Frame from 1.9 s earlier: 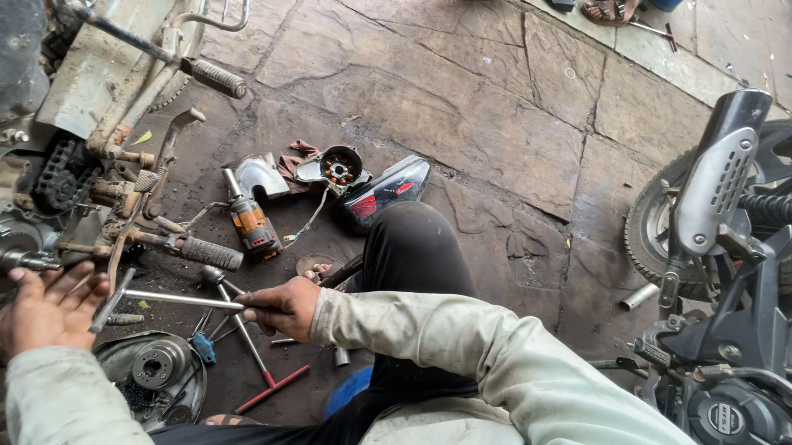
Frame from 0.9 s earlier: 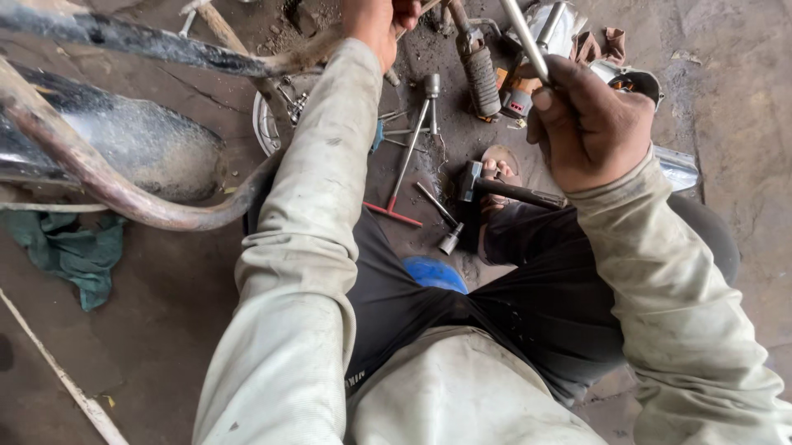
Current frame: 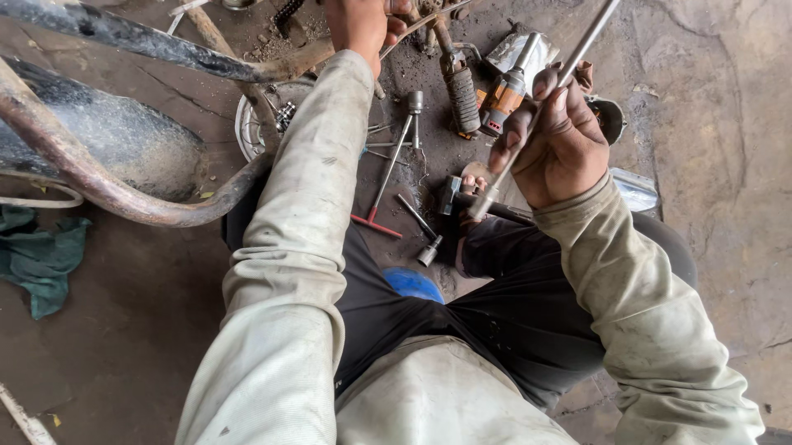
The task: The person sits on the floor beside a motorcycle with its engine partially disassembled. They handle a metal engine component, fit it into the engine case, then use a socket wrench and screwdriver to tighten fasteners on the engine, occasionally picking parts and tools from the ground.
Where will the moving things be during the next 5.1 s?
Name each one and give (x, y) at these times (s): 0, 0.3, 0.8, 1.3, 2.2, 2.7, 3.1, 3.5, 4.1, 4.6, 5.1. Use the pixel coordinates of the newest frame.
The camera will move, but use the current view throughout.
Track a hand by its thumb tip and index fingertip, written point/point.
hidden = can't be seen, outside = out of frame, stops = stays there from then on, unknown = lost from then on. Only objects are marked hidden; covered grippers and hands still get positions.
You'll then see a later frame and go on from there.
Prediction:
silver T-handle socket wrench: (559, 82) (554, 29) (480, 23) (680, 209) hidden hidden hidden hidden hidden hidden hidden
red T-handle socket wrench: (391, 168) (391, 168) (391, 168) (391, 168) (391, 168) (391, 168) (391, 168) (391, 168) (400, 179) (448, 174) (504, 28)
right hand: (565, 96)/(541, 95) (530, 93)/(514, 79) (505, 91)/(509, 60) (660, 238)/(661, 239) (640, 296)/(653, 298) (406, 218)/(403, 198) (387, 198)/(375, 182) (385, 192)/(380, 184) (399, 183)/(394, 176) (483, 208)/(471, 198) (512, 115)/(508, 90)

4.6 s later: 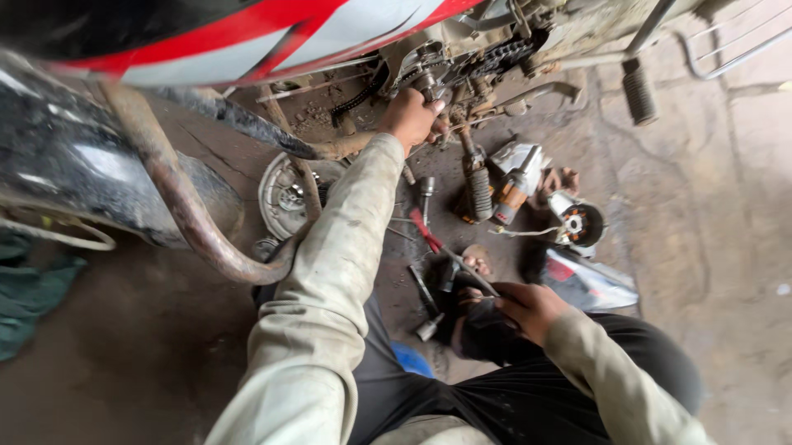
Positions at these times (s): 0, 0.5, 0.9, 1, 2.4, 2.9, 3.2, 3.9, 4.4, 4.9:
red T-handle socket wrench: (463, 265) (529, 155) (500, 135) (509, 134) (493, 147) (502, 145) (490, 146) (488, 155) (491, 145) (775, 194)
left hand: (444, 101)/(439, 109) (448, 104)/(436, 102) (449, 107)/(433, 104) (449, 107)/(432, 104) (447, 109)/(432, 104) (446, 109)/(431, 106) (445, 108)/(430, 106) (445, 109)/(429, 106) (442, 112)/(428, 110) (422, 79)/(425, 91)
right hand: (497, 302)/(484, 290) (534, 224)/(530, 202) (506, 207)/(513, 185) (505, 204)/(513, 181) (506, 212)/(508, 191) (501, 211)/(508, 188) (499, 209)/(504, 189) (497, 219)/(504, 195) (490, 214)/(499, 191) (678, 241)/(672, 213)

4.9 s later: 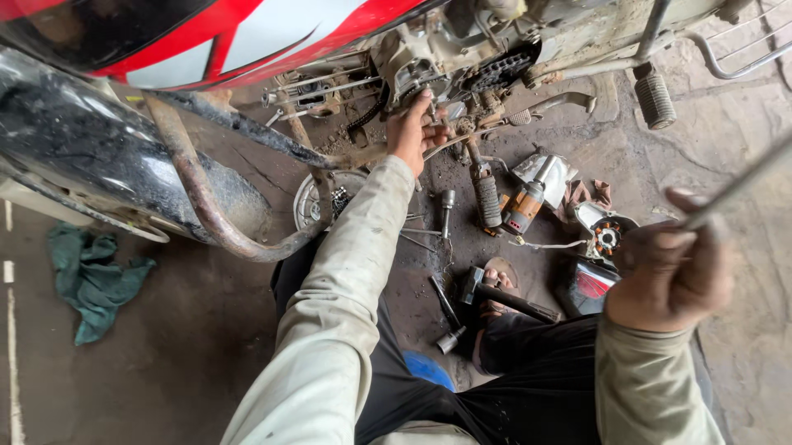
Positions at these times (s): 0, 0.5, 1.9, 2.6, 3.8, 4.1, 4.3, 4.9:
red T-handle socket wrench: (749, 177) outside (496, 158) (454, 105) hidden hidden (429, 247) (452, 157)
left hand: (428, 95)/(435, 106) (428, 103)/(433, 116) (448, 123)/(420, 90) (454, 238)/(433, 206) unknown
right hand: (662, 234)/(661, 207) (710, 206)/(703, 178) (522, 220)/(531, 200) (476, 163)/(487, 149) unknown

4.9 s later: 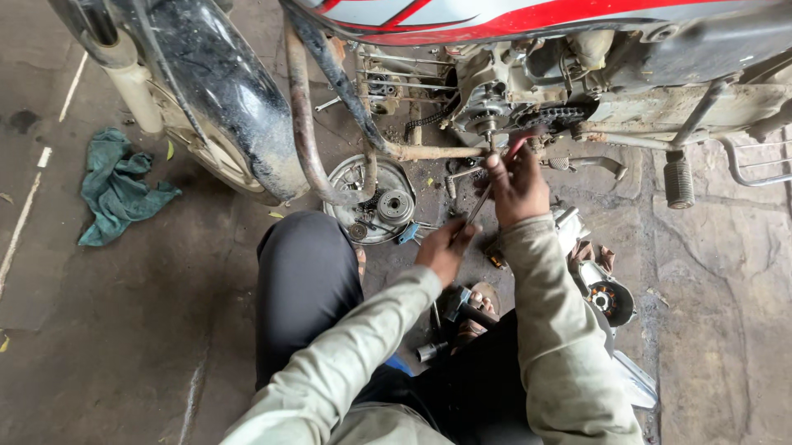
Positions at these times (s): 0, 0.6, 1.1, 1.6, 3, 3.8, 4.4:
red T-handle socket wrench: (485, 195) (513, 172) (502, 170) (481, 179) (455, 180) (449, 187) (475, 189)
left hand: (474, 225)/(475, 224) (500, 207)/(500, 194) (493, 203)/(504, 207) (480, 215)/(493, 218) (458, 204)/(470, 206) (459, 170)/(459, 159) (481, 172)/(485, 167)
right hand: (492, 163)/(512, 143) (577, 98)/(568, 104) (520, 115)/(525, 102) (494, 137)/(509, 117) (458, 207)/(473, 201) (439, 213)/(432, 228) (461, 233)/(452, 228)

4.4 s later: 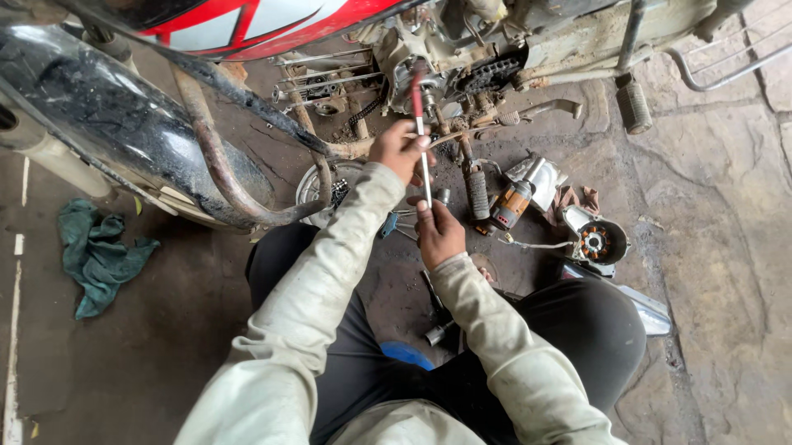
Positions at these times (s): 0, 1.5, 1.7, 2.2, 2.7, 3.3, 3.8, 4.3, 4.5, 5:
red T-handle socket wrench: (423, 158) hidden (381, 157) (379, 153) (385, 147) (369, 119) (407, 149) (547, 280) (540, 281) (409, 227)
left hand: (424, 140)/(428, 134) (412, 112)/(401, 100) (424, 122)/(411, 108) (451, 115)/(431, 105) (451, 111)/(441, 112) (427, 108)/(429, 121) (417, 100)/(412, 113) (413, 191)/(403, 182) (405, 238)/(396, 226) (398, 300)/(394, 287)
right hand: (421, 205)/(413, 203) (423, 171)/(420, 174) (434, 173)/(429, 174) (430, 168)/(406, 180) (432, 166)/(413, 167) (420, 184)/(408, 194) (466, 203)/(463, 200) (641, 259)/(628, 281) (634, 268)/(625, 294) (478, 268)/(478, 259)

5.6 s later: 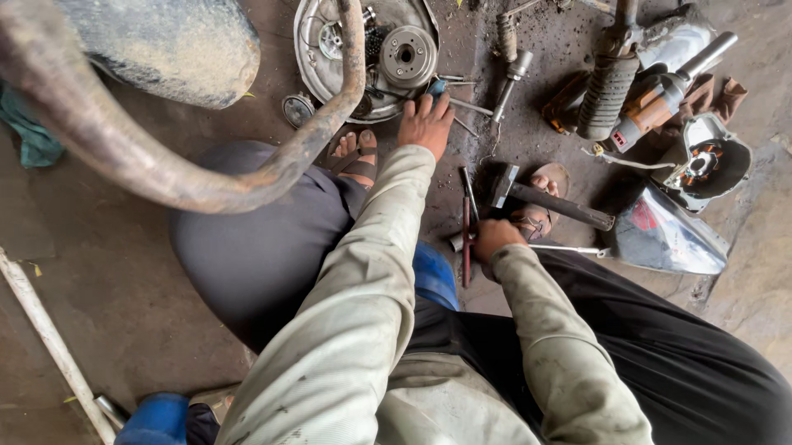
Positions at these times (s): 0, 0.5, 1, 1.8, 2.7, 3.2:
red T-handle socket wrench: (532, 246) (519, 226) stops
steel hammer with dark handle: (547, 201) (547, 201) (563, 211) (628, 249) (596, 228) (584, 220)
blue-handled screwdriver: (437, 88) (489, 134) (599, 232) (630, 7) (608, 15) (612, 13)
left hand: (441, 125)/(449, 110) (445, 140)/(446, 121) (609, 196)/(606, 162) (637, 19)/(616, 2) outside outside
right hand: (479, 235)/(485, 230) (518, 192)/(520, 179) (482, 170)/(504, 145) (588, 206)/(616, 194) (541, 192)/(562, 183) (523, 190)/(544, 184)

